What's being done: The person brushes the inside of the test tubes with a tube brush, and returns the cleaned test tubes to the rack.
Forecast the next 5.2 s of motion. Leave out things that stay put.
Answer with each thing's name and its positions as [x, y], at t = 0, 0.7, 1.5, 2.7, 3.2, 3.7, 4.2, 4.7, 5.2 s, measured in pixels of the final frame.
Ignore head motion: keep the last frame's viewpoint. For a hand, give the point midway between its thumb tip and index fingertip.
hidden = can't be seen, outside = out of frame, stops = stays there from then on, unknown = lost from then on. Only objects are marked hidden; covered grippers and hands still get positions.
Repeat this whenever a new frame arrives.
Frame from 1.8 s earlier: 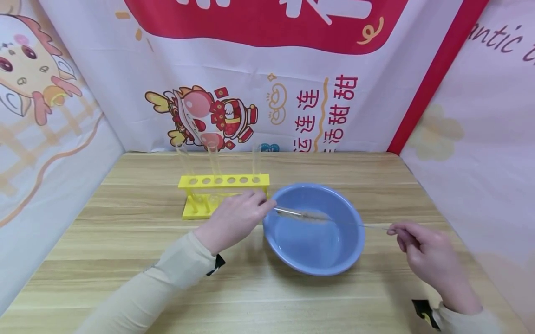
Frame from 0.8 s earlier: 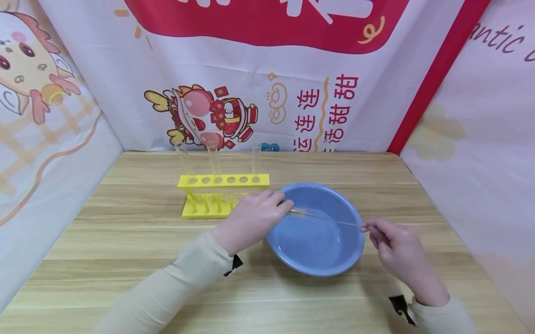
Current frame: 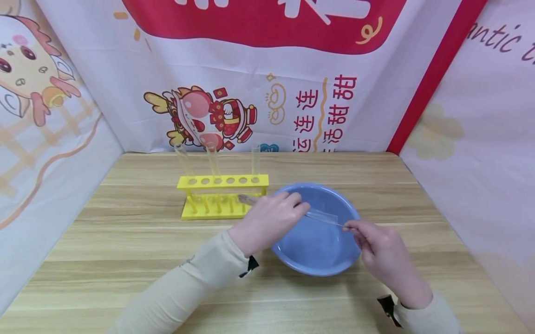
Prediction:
wire tube brush: [296, 212] [296, 215] [301, 214] [318, 217] [323, 219] [330, 220] [336, 221] [336, 211] [337, 214]
clear glass test tube: [288, 209] [285, 211] [286, 208] [279, 204] [275, 203] [271, 201] [266, 199] [264, 196] [267, 201]
left hand: [300, 215] [292, 215] [289, 215] [281, 208] [276, 207] [272, 207] [268, 204] [267, 200] [271, 205]
right hand: [347, 229] [353, 223] [354, 226] [366, 233] [372, 234] [381, 238] [385, 238] [389, 225] [408, 231]

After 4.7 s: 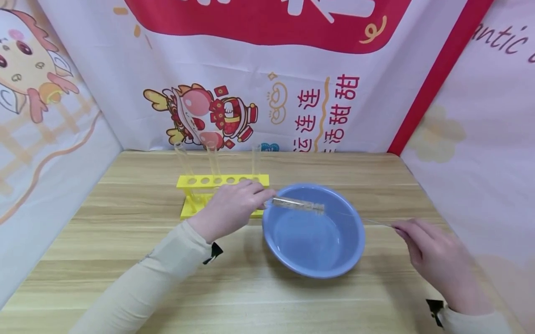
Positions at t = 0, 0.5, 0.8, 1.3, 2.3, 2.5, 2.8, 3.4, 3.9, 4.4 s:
wire tube brush: [337, 212] [338, 216] [332, 220] [315, 223] [299, 215] [299, 208] [299, 209] [302, 209] [308, 212] [317, 215]
clear glass test tube: [265, 197] [267, 202] [269, 204] [276, 207] [291, 211] [291, 205] [289, 206] [289, 203] [283, 201] [278, 201]
left hand: [267, 201] [271, 206] [273, 207] [282, 210] [297, 214] [296, 211] [293, 212] [292, 208] [286, 207] [280, 204]
right hand: [391, 228] [410, 235] [396, 236] [366, 243] [352, 233] [355, 222] [359, 216] [363, 218] [366, 225] [369, 232]

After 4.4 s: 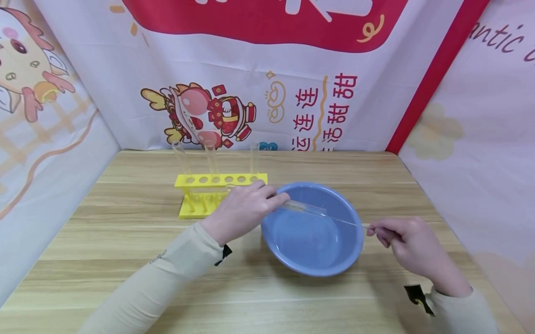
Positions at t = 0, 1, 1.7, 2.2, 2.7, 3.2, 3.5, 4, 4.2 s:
wire tube brush: [316, 214] [329, 218] [334, 221] [335, 215] [338, 216] [335, 219] [328, 220] [312, 221] [307, 220]
clear glass test tube: [277, 200] [269, 198] [268, 199] [266, 197] [268, 199] [272, 202] [275, 203] [284, 208] [287, 209]
left hand: [278, 203] [272, 201] [271, 202] [270, 201] [272, 203] [275, 203] [279, 204] [289, 212] [292, 212]
right hand: [368, 230] [381, 238] [386, 242] [388, 231] [414, 234] [405, 239] [391, 239] [368, 244] [365, 243]

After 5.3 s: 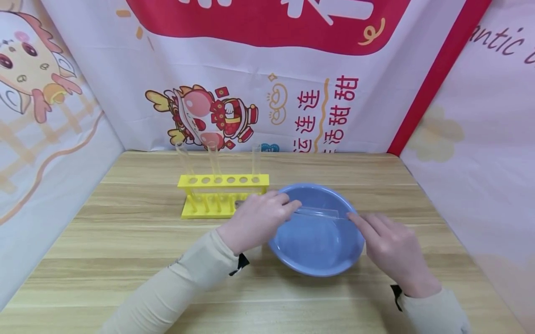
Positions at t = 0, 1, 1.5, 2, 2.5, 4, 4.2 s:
wire tube brush: [297, 212] [305, 212] [314, 214] [321, 216] [329, 217] [338, 222] [340, 225]
clear glass test tube: [287, 209] [284, 206] [280, 203] [276, 201] [272, 200] [262, 198] [259, 199]
left hand: [292, 213] [287, 210] [282, 207] [278, 205] [274, 204] [267, 203] [263, 203]
right hand: [356, 219] [364, 223] [373, 230] [375, 232] [381, 235] [386, 238] [388, 240]

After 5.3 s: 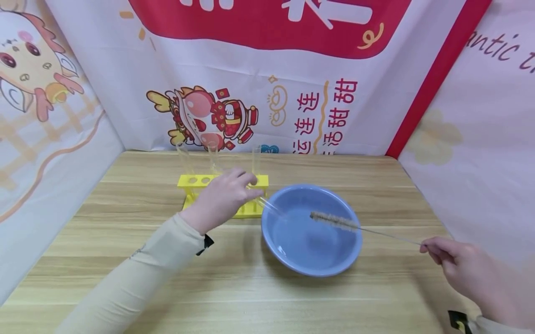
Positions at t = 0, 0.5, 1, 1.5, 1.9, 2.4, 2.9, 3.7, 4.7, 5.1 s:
wire tube brush: [370, 231] [365, 232] [365, 231] [363, 232] [363, 232] [363, 231] [363, 230] [343, 244] [344, 231] [363, 222]
clear glass test tube: [247, 190] [236, 151] [239, 150] [243, 162] [244, 169] [243, 176] stops
clear glass test tube: [255, 174] [255, 174] [255, 174] [255, 174] [255, 174] [255, 174] [255, 174] [256, 165] [266, 162] [256, 198]
left hand: [254, 194] [241, 153] [242, 151] [244, 162] [245, 166] [246, 162] [254, 153] [257, 155] [293, 158] [288, 207]
right hand: [423, 248] [418, 249] [419, 249] [417, 249] [416, 249] [416, 249] [416, 249] [387, 248] [389, 242] [412, 241]

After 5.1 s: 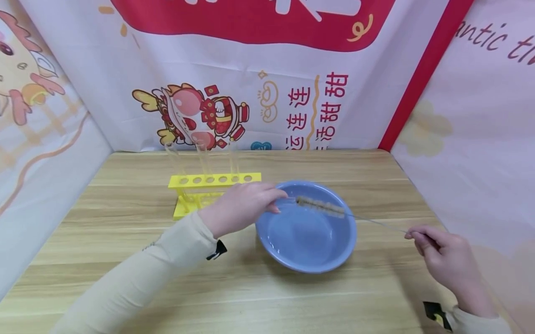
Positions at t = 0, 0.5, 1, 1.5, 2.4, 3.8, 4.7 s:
wire tube brush: [357, 217] [353, 221] [349, 223] [335, 222] [307, 219] [284, 214] [291, 210]
clear glass test tube: [248, 198] [242, 200] [249, 201] [258, 205] [270, 207] [275, 210] [271, 205]
left hand: [281, 206] [276, 209] [282, 212] [291, 215] [302, 220] [306, 217] [284, 214]
right hand: [405, 235] [405, 238] [397, 238] [386, 238] [357, 237] [341, 218] [347, 222]

